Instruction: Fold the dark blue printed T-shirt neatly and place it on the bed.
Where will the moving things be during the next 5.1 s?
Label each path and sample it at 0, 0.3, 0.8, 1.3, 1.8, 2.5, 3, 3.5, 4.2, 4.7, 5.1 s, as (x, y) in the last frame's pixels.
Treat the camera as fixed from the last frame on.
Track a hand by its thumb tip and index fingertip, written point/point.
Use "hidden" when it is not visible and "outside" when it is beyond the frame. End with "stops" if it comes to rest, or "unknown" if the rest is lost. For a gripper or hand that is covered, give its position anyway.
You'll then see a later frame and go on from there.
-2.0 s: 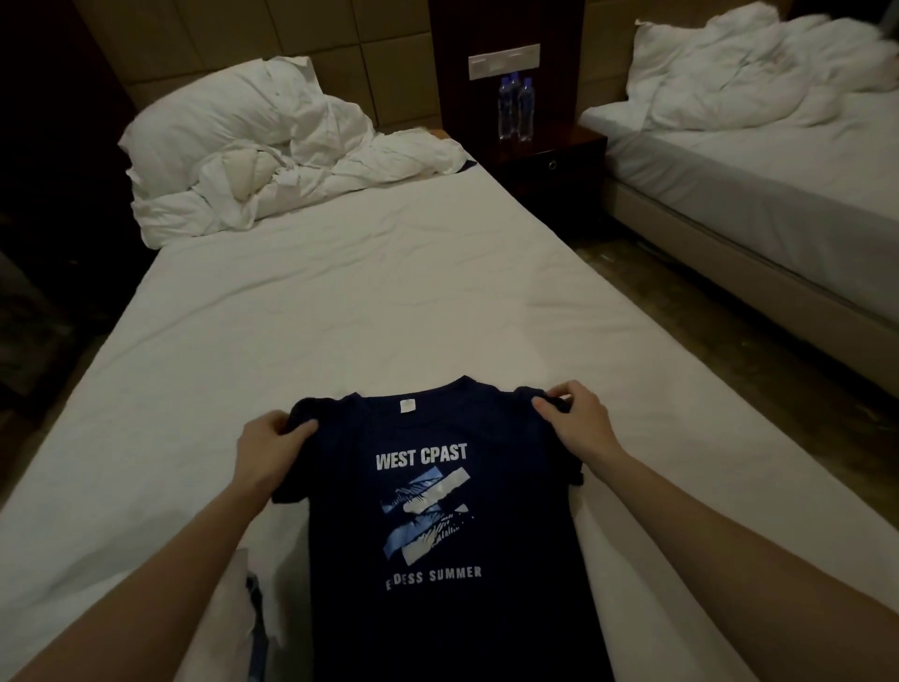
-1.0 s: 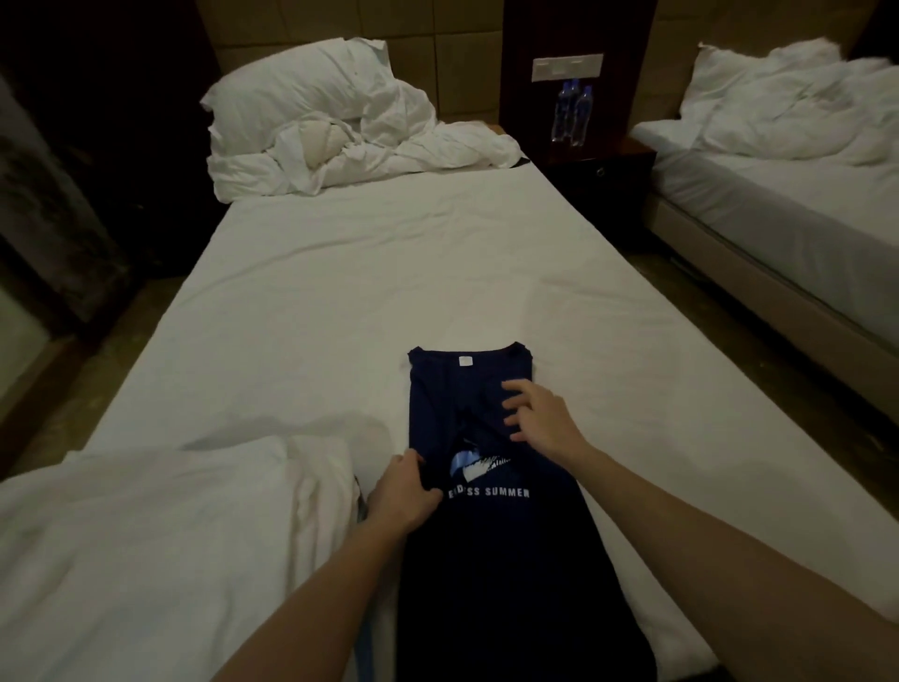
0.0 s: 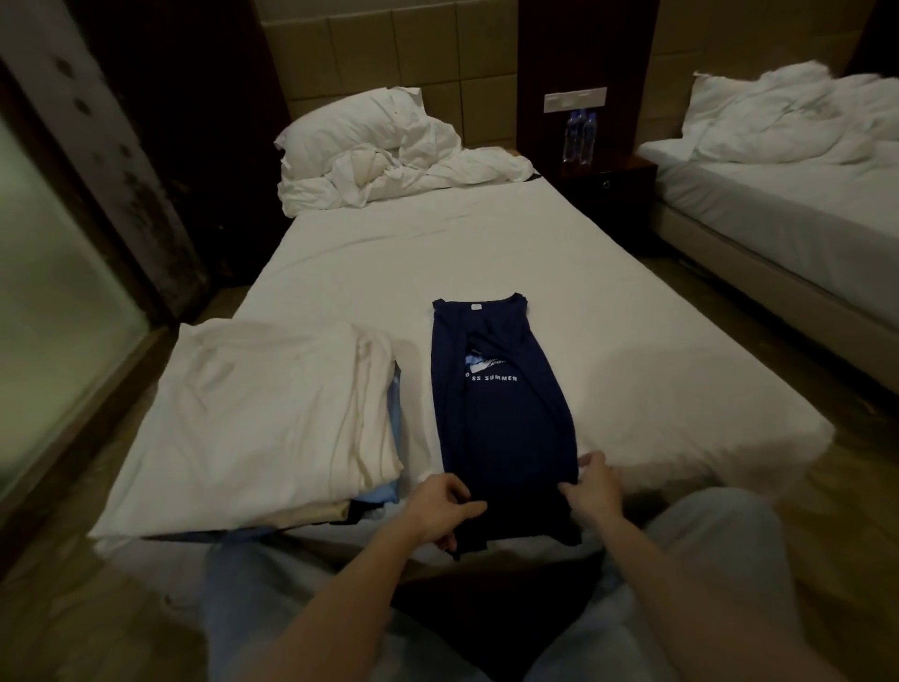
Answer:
dark blue printed T-shirt: (501, 419) (499, 417) (487, 408) (484, 406) (486, 364) (478, 330) (485, 365) (479, 319) (452, 305) (287, 400) (226, 408)
left hand: (479, 502)/(468, 498) (453, 506)/(470, 467) (438, 544)/(471, 515) (470, 493)/(476, 485) (444, 373)/(460, 390) (430, 269)/(440, 284) (438, 312)/(431, 307) (433, 267)/(433, 267) (361, 218)/(347, 213) (137, 243)/(86, 257) (98, 301)/(91, 301)
right hand: (560, 486)/(578, 467) (562, 469)/(564, 454) (527, 541)/(495, 492) (541, 525)/(519, 504) (532, 367)/(535, 397) (502, 262)/(507, 280) (505, 304)/(510, 303) (512, 257)/(508, 259) (523, 192)/(516, 183) (391, 248)/(379, 242) (291, 284)/(285, 286)

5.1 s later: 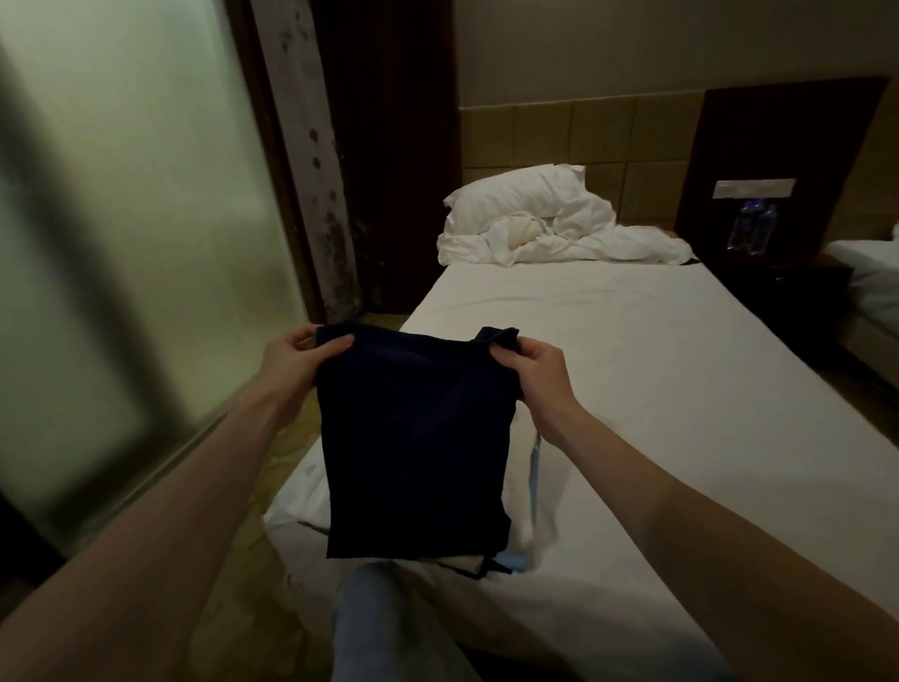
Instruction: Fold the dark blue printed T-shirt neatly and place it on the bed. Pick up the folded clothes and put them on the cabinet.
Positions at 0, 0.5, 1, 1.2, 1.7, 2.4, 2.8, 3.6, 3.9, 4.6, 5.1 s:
dark blue printed T-shirt: (416, 443) (438, 464) (440, 458) (439, 459) (431, 431) (431, 431) (431, 431) (431, 431) (431, 431) (430, 429) (408, 423)
stack of folded white and light blue clothes: (517, 485) (517, 485) (517, 485) (517, 485) (517, 485) (517, 485) (517, 485) (517, 485) (517, 485) (421, 413) (404, 401)
left hand: (355, 338)/(344, 334) (395, 356)/(392, 347) (439, 416)/(427, 394) (426, 441)/(406, 406) (421, 415)/(403, 383) (410, 382)/(393, 359) (371, 310)/(371, 292) (389, 343)/(384, 325) (393, 362)/(389, 341) (388, 418)/(369, 417) (390, 423)/(387, 412)
right hand: (492, 351)/(485, 351) (495, 386)/(500, 384) (458, 426)/(469, 390) (450, 439)/(473, 403) (444, 419)/(476, 390) (437, 370)/(473, 351) (431, 326)/(477, 307) (469, 355)/(506, 345) (465, 378)/(506, 370) (470, 429)/(520, 436) (423, 409)/(449, 392)

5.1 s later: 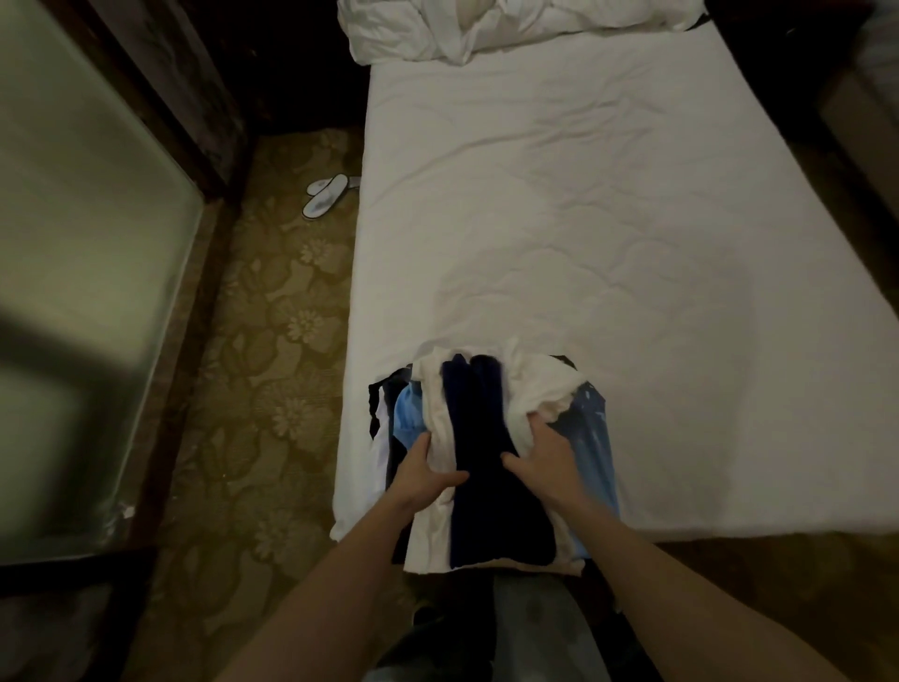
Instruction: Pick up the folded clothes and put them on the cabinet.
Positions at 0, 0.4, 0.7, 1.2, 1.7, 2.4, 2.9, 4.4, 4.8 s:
dark blue printed T-shirt: (487, 471) (500, 469) (522, 470) (497, 497) (512, 486) (515, 487) (504, 491) (256, 396) outside
stack of folded white and light blue clothes: (490, 471) (500, 466) (515, 466) (499, 480) (510, 476) (513, 472) (505, 477) (280, 404) (75, 521)
left hand: (467, 476)/(443, 439) (473, 469)/(436, 454) (473, 471)/(458, 442) (464, 466)/(440, 447) (473, 466)/(459, 433) (478, 464)/(464, 425) (470, 471)/(455, 456) (140, 421)/(146, 403) outside
right hand: (503, 455)/(516, 413) (526, 453)/(588, 425) (551, 458)/(579, 442) (508, 481)/(520, 442) (535, 463)/(567, 433) (530, 466)/(546, 445) (522, 466)/(547, 445) (319, 316)/(319, 283) outside/(38, 370)

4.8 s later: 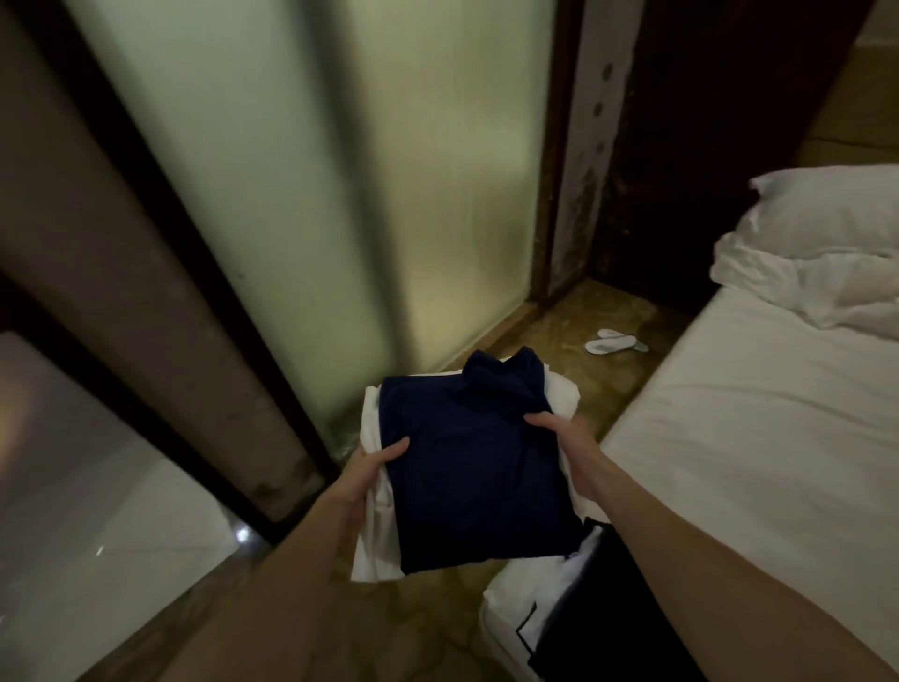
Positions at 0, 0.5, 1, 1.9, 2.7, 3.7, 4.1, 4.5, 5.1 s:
dark blue printed T-shirt: (473, 464) (238, 510) (18, 561) outside outside outside outside outside outside
stack of folded white and light blue clothes: (471, 471) (233, 520) (10, 576) outside outside outside outside outside outside
left hand: (415, 441)/(404, 432) (148, 506)/(159, 500) outside outside outside outside outside outside outside
right hand: (522, 417)/(526, 405) (268, 435)/(283, 429) (42, 471)/(74, 462) outside outside outside outside outside outside

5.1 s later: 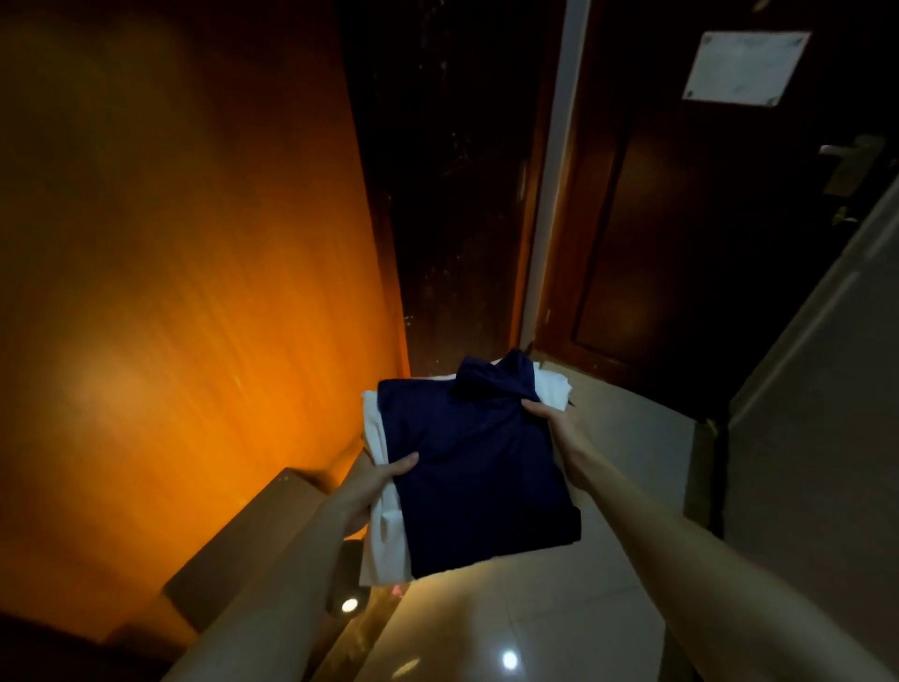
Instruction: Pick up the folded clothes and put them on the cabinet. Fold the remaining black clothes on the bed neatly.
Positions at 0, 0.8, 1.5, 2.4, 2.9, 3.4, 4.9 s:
dark blue printed T-shirt: (473, 471) (429, 361) (376, 393) (376, 463) (370, 477) (369, 478) (384, 449)
stack of folded white and light blue clothes: (466, 475) (427, 367) (375, 397) (376, 466) (370, 479) (370, 479) (385, 453)
left hand: (425, 455)/(416, 440) (380, 390)/(371, 390) (345, 417)/(329, 428) (352, 481)/(330, 481) (345, 489)/(332, 493) (363, 476)/(343, 469) (345, 458)/(317, 453)
right hand: (517, 404)/(523, 396) (427, 318)/(420, 318) (374, 359)/(367, 362) (375, 433)/(380, 428) (370, 447)/(378, 439) (363, 474)/(353, 456) (346, 424)/(331, 412)

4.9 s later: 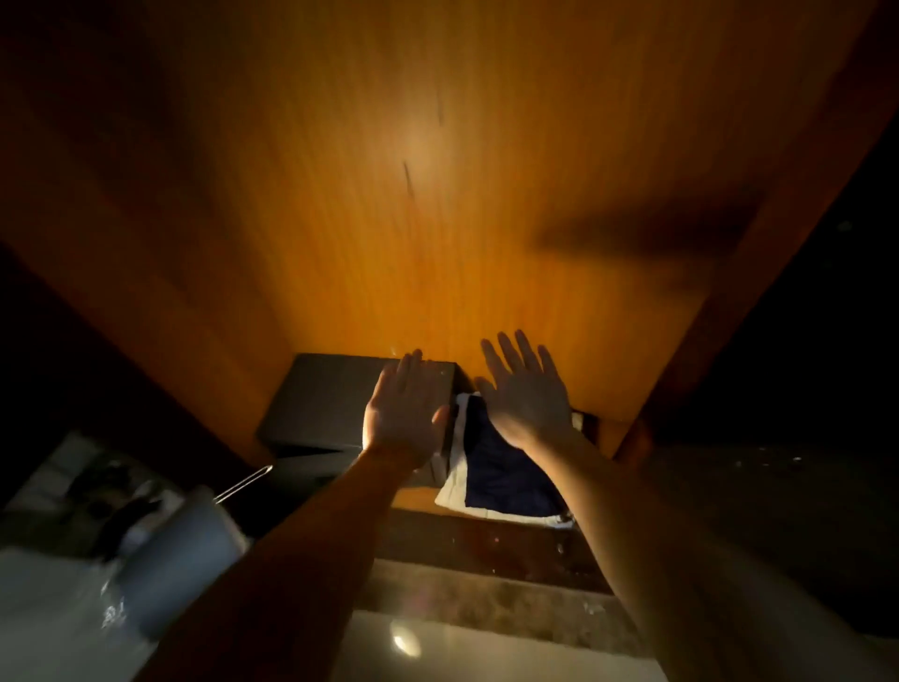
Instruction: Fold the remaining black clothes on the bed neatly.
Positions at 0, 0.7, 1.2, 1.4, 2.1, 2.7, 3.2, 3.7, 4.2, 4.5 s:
left hand: (443, 416)/(422, 369) outside unknown
right hand: (480, 372)/(489, 335) outside unknown

